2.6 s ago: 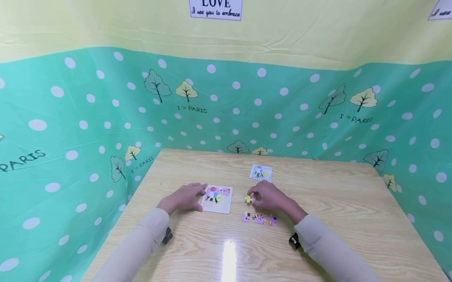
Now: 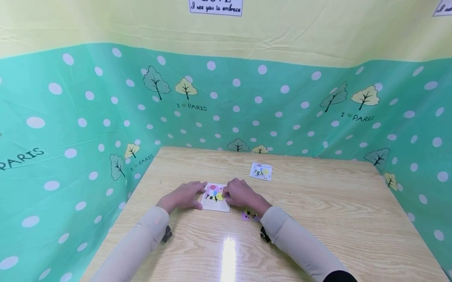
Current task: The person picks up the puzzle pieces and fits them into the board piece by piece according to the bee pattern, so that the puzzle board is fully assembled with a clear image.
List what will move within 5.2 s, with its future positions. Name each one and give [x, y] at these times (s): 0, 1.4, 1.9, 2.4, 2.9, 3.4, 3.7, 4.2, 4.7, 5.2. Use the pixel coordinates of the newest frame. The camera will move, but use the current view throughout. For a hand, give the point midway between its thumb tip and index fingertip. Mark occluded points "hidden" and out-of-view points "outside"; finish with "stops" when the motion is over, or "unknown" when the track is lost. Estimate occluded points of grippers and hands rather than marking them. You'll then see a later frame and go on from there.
pink puzzle piece with bee tail: [247, 215] [247, 215] [247, 215] [246, 216] [245, 214] [234, 206] [224, 205] [212, 203] [207, 204] [206, 203]
right hand: [222, 201] [236, 206] [242, 213] [242, 217] [242, 217] [230, 209] [219, 208] [209, 206] [203, 206] [205, 205]

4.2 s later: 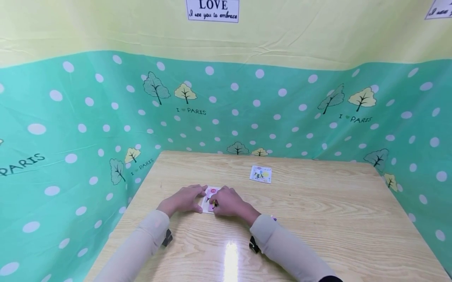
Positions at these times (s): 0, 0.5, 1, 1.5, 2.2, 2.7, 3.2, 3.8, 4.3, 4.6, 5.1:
pink puzzle piece with bee belly and legs: [258, 221] [258, 221] [258, 221] [258, 221] [258, 221] [258, 221] [258, 221] [258, 221] [258, 220] [256, 219] [252, 214]
right hand: [209, 209] [203, 209] [205, 208] [205, 210] [210, 207] [227, 202] [241, 204] [254, 217] [257, 221] [257, 222] [251, 216]

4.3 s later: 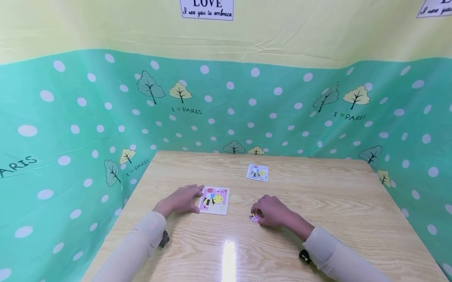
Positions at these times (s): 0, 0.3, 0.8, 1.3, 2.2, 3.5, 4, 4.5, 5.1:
pink puzzle piece with bee belly and legs: [255, 219] [253, 218] [249, 213] [241, 209] [226, 203] [212, 205] stops
right hand: [254, 220] [254, 221] [248, 215] [239, 211] [225, 206] [210, 208] [209, 209] [209, 208] [217, 206]

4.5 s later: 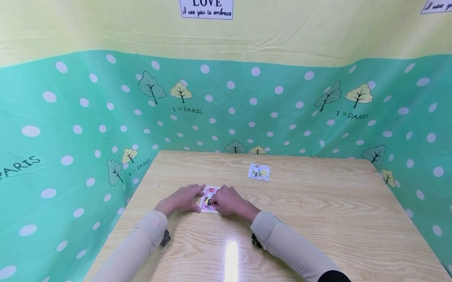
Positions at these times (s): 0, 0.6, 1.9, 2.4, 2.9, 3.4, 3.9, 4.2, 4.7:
pink puzzle piece with orange and purple spots: [270, 221] [270, 221] [270, 221] [270, 221] [271, 220] [271, 220] [257, 214] [246, 210] [232, 206]
right hand: [209, 208] [218, 205] [264, 214] [271, 221] [270, 223] [269, 222] [254, 217] [243, 212] [229, 209]

